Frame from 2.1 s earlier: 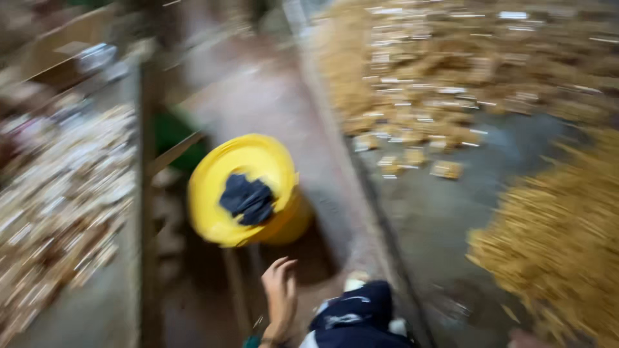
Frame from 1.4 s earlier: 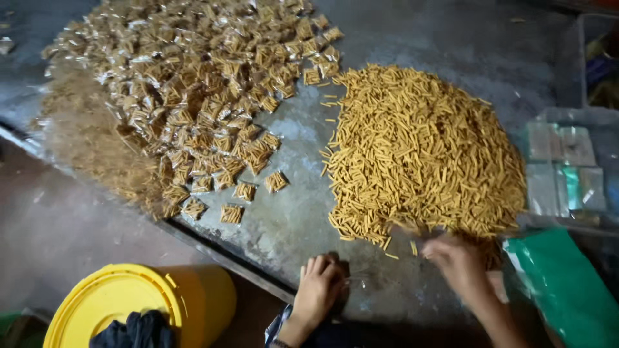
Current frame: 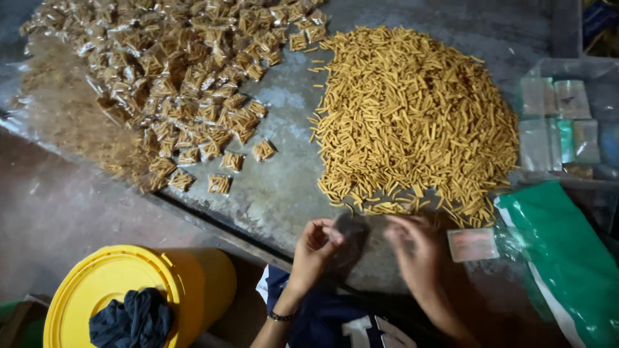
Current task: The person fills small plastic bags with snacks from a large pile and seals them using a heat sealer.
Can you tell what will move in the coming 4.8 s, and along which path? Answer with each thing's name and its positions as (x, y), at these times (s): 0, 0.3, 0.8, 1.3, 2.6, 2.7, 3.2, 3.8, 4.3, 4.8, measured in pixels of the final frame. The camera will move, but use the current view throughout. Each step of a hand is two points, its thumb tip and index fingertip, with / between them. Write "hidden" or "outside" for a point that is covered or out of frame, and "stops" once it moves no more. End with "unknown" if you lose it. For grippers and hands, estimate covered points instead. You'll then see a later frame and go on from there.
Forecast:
small clear plastic bag: (340, 232) (347, 256) (343, 240) (363, 244) (356, 238) (358, 234) (364, 245) (371, 227) (380, 240) (384, 238)
small metal scoop: (395, 207) (395, 207) (392, 207) (388, 232) (387, 221) (391, 219) (387, 222) (415, 192) (418, 199) (418, 199)
left hand: (342, 244)/(335, 230) (351, 251)/(353, 240) (345, 234)/(348, 233) (369, 247)/(364, 233) (350, 232)/(352, 218) (352, 240)/(353, 220) (363, 252)/(373, 232) (377, 236)/(383, 228) (394, 258)/(378, 249) (387, 250)/(396, 247)
right hand: (391, 237)/(389, 225) (359, 249)/(371, 264) (408, 224)/(407, 221) (400, 245)/(391, 241) (410, 233)/(406, 227) (413, 232)/(411, 227) (408, 237)/(396, 227) (441, 206)/(435, 199) (389, 240)/(388, 239) (394, 235)/(391, 228)

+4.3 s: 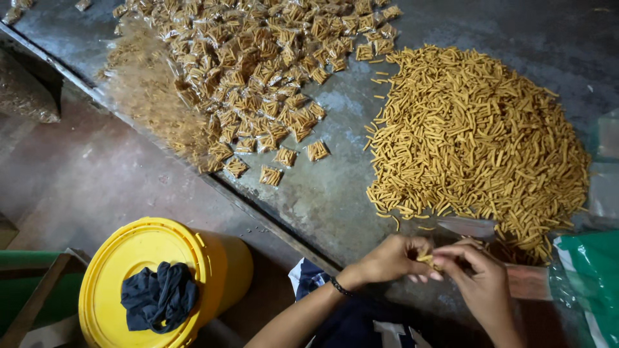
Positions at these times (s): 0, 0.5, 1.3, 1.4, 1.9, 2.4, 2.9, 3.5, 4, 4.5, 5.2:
small clear plastic bag: (426, 261) (430, 260) (408, 252) (407, 250) (414, 254) (423, 257) (418, 253) (426, 258) (428, 228) (404, 239) (258, 146)
left hand: (440, 283)/(422, 270) (433, 273)/(442, 272) (412, 267)/(419, 253) (412, 266)/(418, 251) (415, 266)/(424, 255) (422, 273)/(427, 268) (422, 269)/(429, 260) (433, 257)/(432, 245) (419, 244)/(417, 239) (395, 239)/(384, 255) (248, 147)/(260, 148)
right hand: (438, 263)/(437, 261) (443, 259)/(440, 251) (425, 230)/(424, 228) (437, 234)/(436, 230) (440, 262)/(430, 255) (433, 252)/(426, 246) (423, 272)/(431, 230) (434, 247)/(428, 244) (438, 251)/(444, 257) (423, 248)/(421, 260) (318, 179)/(312, 186)

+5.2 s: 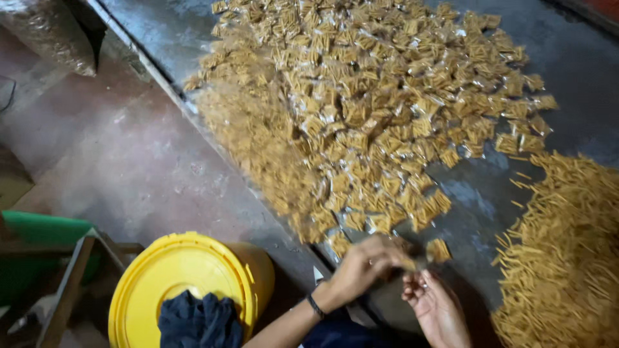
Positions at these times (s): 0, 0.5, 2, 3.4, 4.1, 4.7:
small clear plastic bag: (406, 263) (334, 143) hidden hidden hidden hidden
small metal scoop: outside outside outside outside (498, 344) outside
left hand: (394, 260)/(406, 263) (326, 147)/(321, 139) outside outside outside outside
right hand: (428, 279)/(420, 287) (457, 310)/(451, 304) outside outside outside outside

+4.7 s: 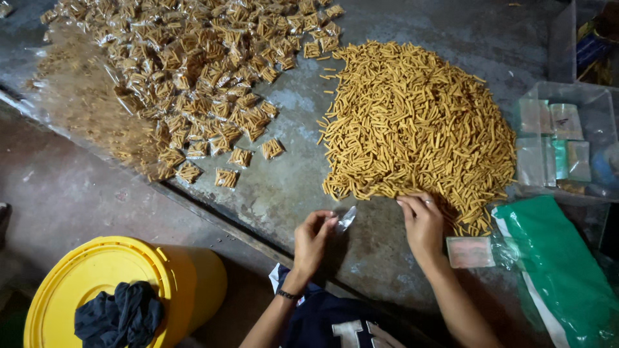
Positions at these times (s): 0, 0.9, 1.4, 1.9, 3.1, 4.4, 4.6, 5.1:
small clear plastic bag: (344, 220) (368, 241) (369, 242) (367, 252) (352, 233) (276, 141) (264, 137) (218, 133)
small metal scoop: (392, 193) (378, 221) (404, 193) stops
left hand: (336, 225)/(334, 219) (372, 244)/(373, 233) (378, 256)/(375, 223) (374, 260)/(372, 225) (327, 242)/(347, 218) (256, 153)/(256, 149) (248, 149)/(246, 145) (219, 136)/(215, 138)
right hand: (401, 207)/(399, 204) (395, 236)/(385, 236) (398, 218)/(399, 215) (370, 256)/(368, 249) (371, 229)/(371, 228) (288, 153)/(292, 154) (284, 138)/(287, 140) (221, 132)/(217, 124)

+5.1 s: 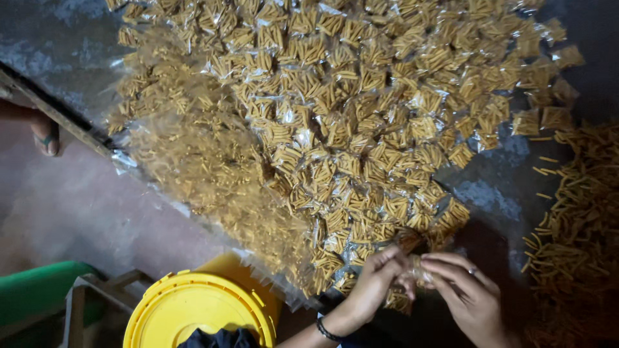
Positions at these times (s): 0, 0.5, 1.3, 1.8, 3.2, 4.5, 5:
small clear plastic bag: (418, 273) (382, 234) (379, 232) (370, 227) hidden hidden hidden
left hand: (411, 269)/(410, 275) (363, 233)/(369, 230) (372, 239)/(368, 224) (361, 244)/(358, 230) outside unknown
right hand: (429, 279)/(423, 267) (401, 252)/(400, 232) (371, 247)/(379, 227) (372, 241)/(367, 235) outside unknown

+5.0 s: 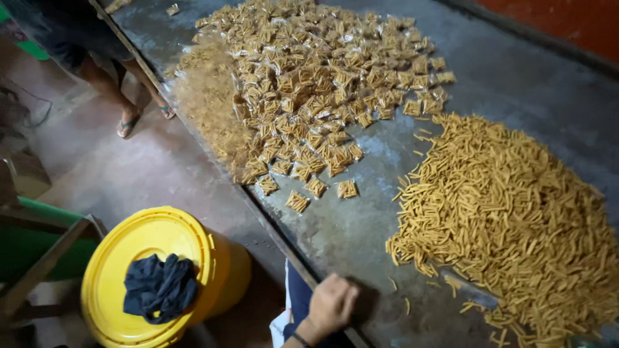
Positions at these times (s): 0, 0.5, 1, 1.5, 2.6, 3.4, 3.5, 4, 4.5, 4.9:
stack of empty bags in a green-tinted wrapper: hidden (456, 344) outside outside (442, 344) outside outside outside outside (441, 335)
left hand: (361, 300)/(360, 301) (355, 295)/(350, 300) (355, 294)/(347, 299) (357, 299)/(351, 305) outside (338, 282)/(342, 275) (337, 280)/(341, 273) (344, 282)/(348, 277) outside (423, 336)/(423, 343)

